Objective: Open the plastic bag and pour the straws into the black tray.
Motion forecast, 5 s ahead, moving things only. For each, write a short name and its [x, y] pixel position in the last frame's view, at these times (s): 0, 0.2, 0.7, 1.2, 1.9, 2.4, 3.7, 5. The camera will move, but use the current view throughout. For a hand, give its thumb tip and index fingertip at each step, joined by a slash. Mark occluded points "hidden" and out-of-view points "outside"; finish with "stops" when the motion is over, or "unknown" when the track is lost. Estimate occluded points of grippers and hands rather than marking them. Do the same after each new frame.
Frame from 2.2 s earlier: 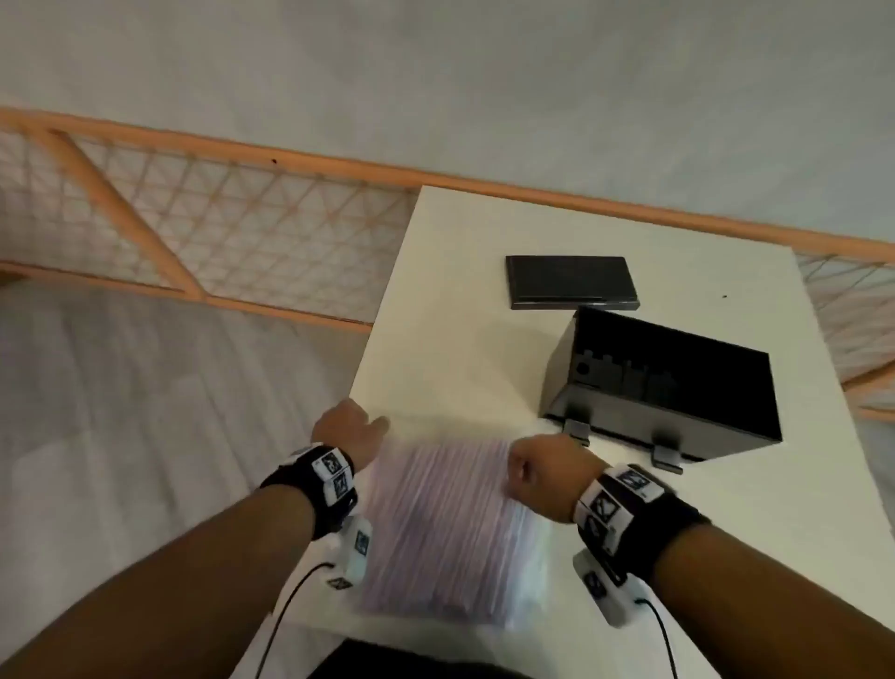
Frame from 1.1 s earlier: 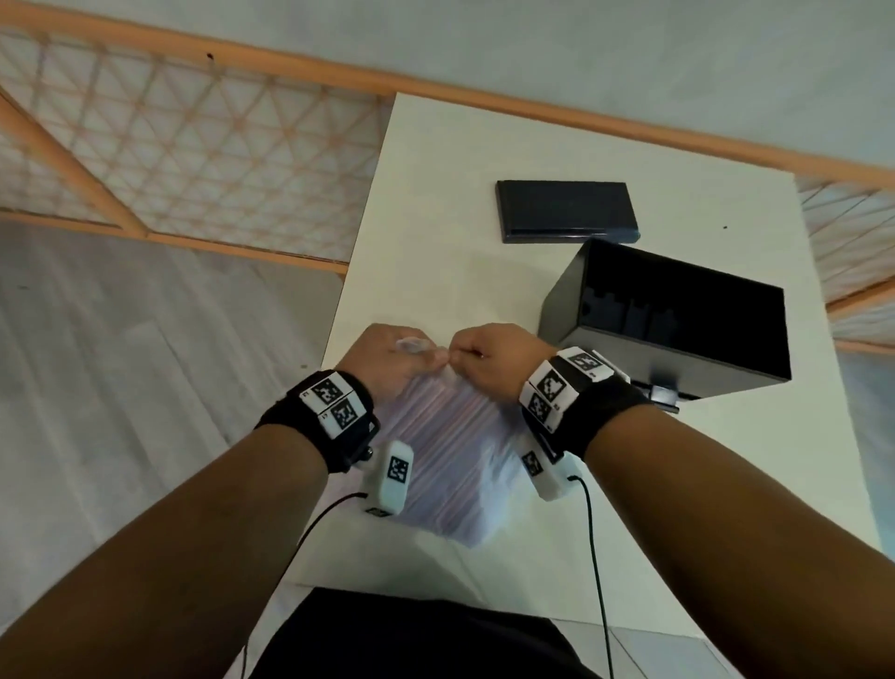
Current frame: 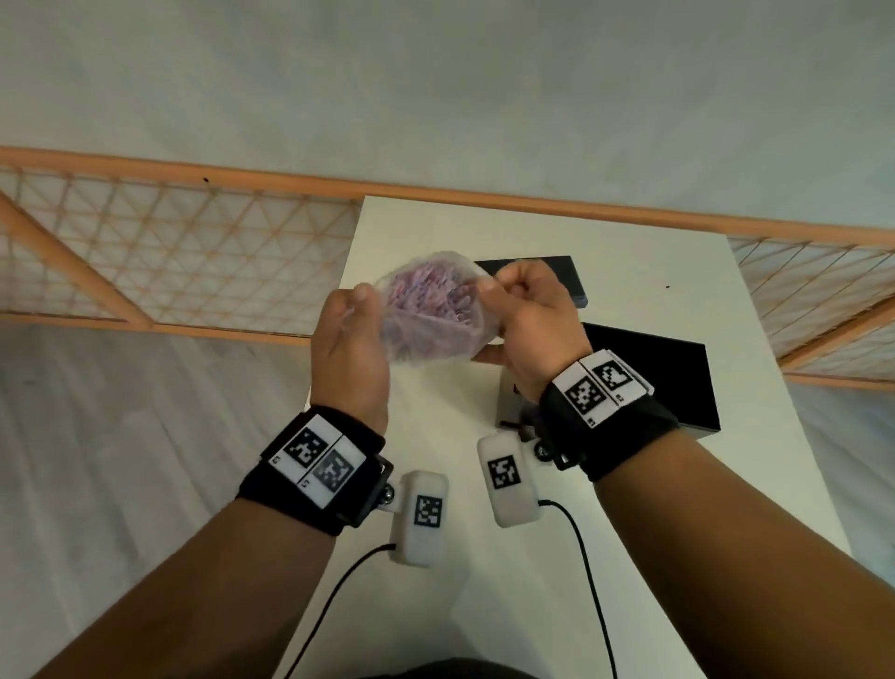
clear plastic bag: [431, 311] [442, 298] [516, 284] [570, 270] [600, 268] [608, 271] [629, 304] [809, 106]
bundle of pink and blue striped straws: [431, 301] [440, 291] [516, 303] [591, 278] [606, 273] [614, 281] [630, 351] [728, 381]
left hand: [365, 277]/[382, 301] [363, 248]/[410, 265] [424, 273]/[479, 287] [547, 273]/[572, 281] [590, 351]/[573, 271] [573, 367]/[561, 288] [629, 349]/[618, 302] [557, 187]/[533, 180]
right hand: [481, 285]/[487, 285] [479, 271]/[466, 263] [536, 302]/[516, 280] [566, 276]/[575, 234] [579, 340]/[585, 259] [575, 357]/[595, 267] [576, 373]/[573, 337] [803, 150]/[765, 180]

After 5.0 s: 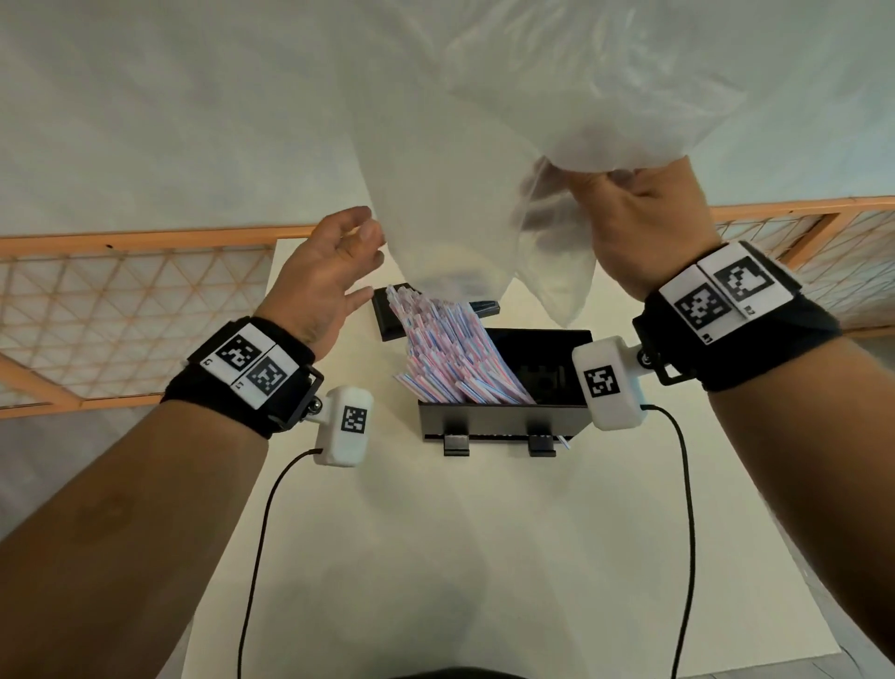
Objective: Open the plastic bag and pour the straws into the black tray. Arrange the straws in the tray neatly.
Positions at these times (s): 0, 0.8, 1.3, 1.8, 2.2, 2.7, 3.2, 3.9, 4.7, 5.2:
clear plastic bag: [503, 133] [423, 157] [257, 303] [349, 449] [371, 460] [286, 453] stops
bundle of pink and blue striped straws: [453, 353] [453, 353] [453, 353] [451, 349] [445, 369] [444, 370] [439, 363] [421, 358] [435, 365] [442, 370]
black rectangular tray: [509, 385] [509, 385] [509, 385] [511, 384] [509, 402] stops
left hand: [376, 216]/[378, 210] [386, 249]/[399, 207] [228, 315]/[241, 340] [332, 455]/[315, 404] [346, 451]/[349, 427] [388, 439]/[380, 402] [461, 401]/[441, 410] [462, 406]/[436, 417] [458, 425]/[428, 430] [464, 415]/[435, 433]
right hand: [561, 161]/[549, 187] [475, 200]/[510, 97] [455, 377]/[469, 369] [533, 425]/[530, 408] [542, 440]/[534, 435] [484, 428]/[512, 418] [468, 440]/[493, 427] [457, 437]/[487, 395] [504, 416]/[537, 384] [504, 425]/[531, 388]

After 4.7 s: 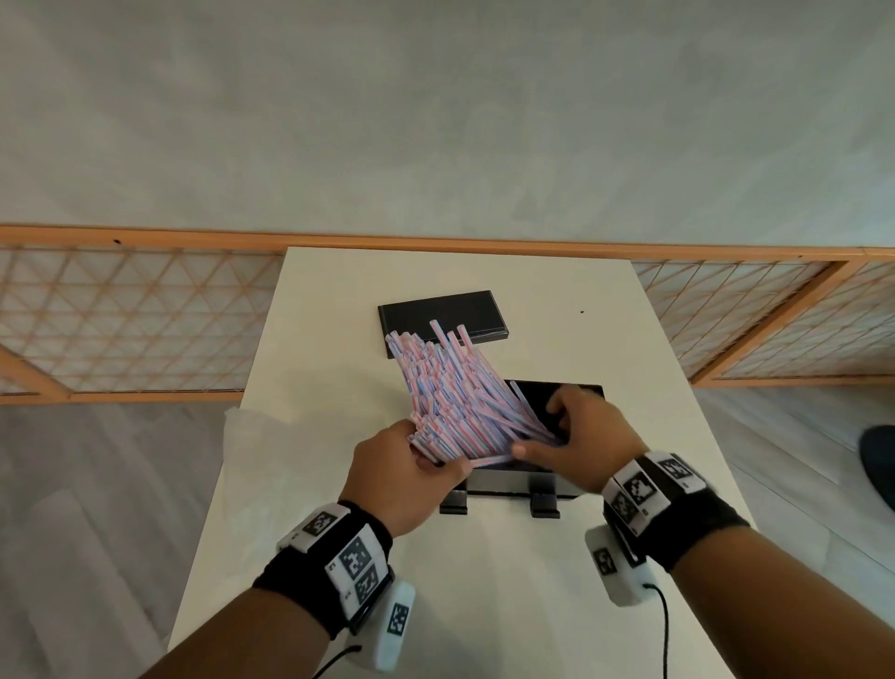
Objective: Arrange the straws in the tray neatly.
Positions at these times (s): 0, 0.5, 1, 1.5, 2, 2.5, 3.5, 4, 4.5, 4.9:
left hand: [466, 457]/[435, 460] [474, 447]/[442, 464] [480, 458]/[443, 465] [473, 464]/[438, 470] [469, 467]/[437, 471] [462, 474]/[426, 453] [461, 470]/[417, 497] [464, 462]/[423, 480] [461, 471]/[425, 481] [459, 477]/[423, 485]
right hand: [514, 450]/[549, 418] [512, 458]/[540, 421] [506, 414]/[503, 402] [523, 436]/[542, 391] [501, 419]/[495, 394] [527, 440]/[543, 390] [535, 434]/[536, 427] [521, 406]/[527, 401] [520, 398]/[531, 393] [511, 391]/[513, 388]

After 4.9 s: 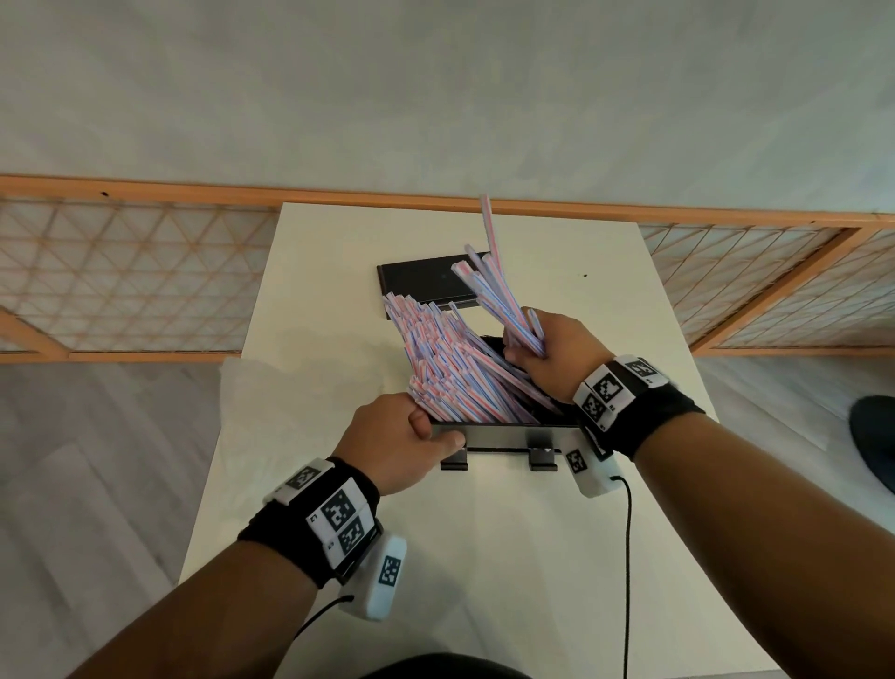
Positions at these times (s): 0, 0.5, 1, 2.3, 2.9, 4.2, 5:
bundle of pink and blue striped straws: [461, 361] [464, 358] [484, 386] [465, 364] [465, 363] [462, 366] [456, 364]
left hand: [458, 435]/[422, 442] [446, 361]/[368, 283] [540, 319]/[516, 323] [467, 415]/[422, 387] [467, 423]/[424, 395] stops
right hand: [511, 351]/[514, 349] [507, 360]/[505, 351] [501, 356]/[509, 359] [539, 406]/[556, 385] [532, 413]/[550, 405] [518, 354]/[514, 345] [527, 386]/[528, 381]

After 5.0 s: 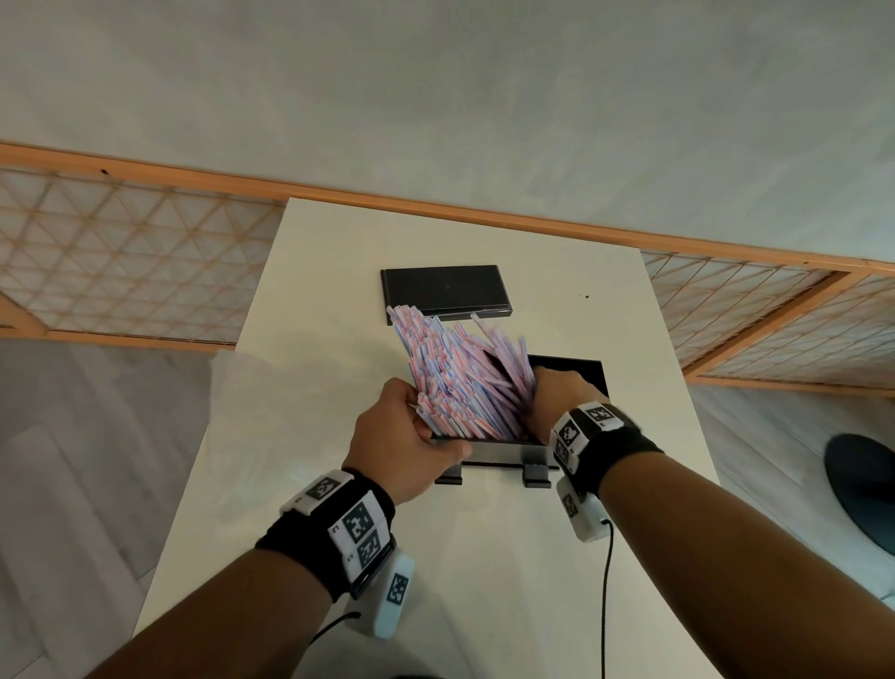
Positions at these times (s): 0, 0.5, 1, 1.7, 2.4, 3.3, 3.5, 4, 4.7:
left hand: [466, 444]/[425, 409] [469, 446]/[426, 411] [464, 444]/[423, 413] [461, 441]/[422, 407] [481, 403]/[425, 403] [445, 374]/[428, 406] [442, 369]/[429, 383] [465, 422]/[394, 385] [469, 447]/[413, 390]
right hand: [527, 405]/[529, 400] [516, 397]/[536, 369] [520, 416]/[539, 410] [506, 418]/[544, 431] [461, 452]/[492, 463] [446, 453]/[471, 442] [446, 443]/[459, 436] [474, 453]/[510, 447] [508, 435]/[528, 403]

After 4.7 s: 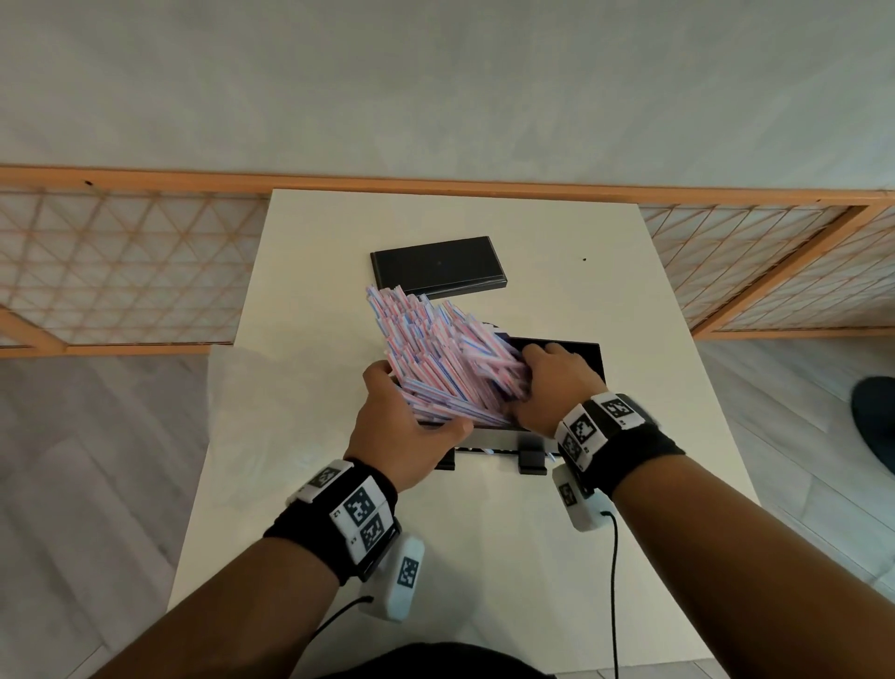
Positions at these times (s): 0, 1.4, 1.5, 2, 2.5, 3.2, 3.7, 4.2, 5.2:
left hand: [465, 420]/[404, 368] [461, 460]/[387, 366] [465, 451]/[383, 361] [470, 392]/[392, 360] [466, 391]/[408, 370] [470, 406]/[418, 366] [395, 316]/[366, 281] [438, 352]/[353, 295] [426, 377]/[415, 394]
right hand: [507, 406]/[525, 372] [526, 405]/[544, 393] [514, 401]/[547, 392] [521, 400]/[538, 401] [523, 406]/[526, 403] [495, 398]/[492, 398] [480, 402]/[488, 412] [493, 409]/[522, 399] [492, 402]/[518, 420]

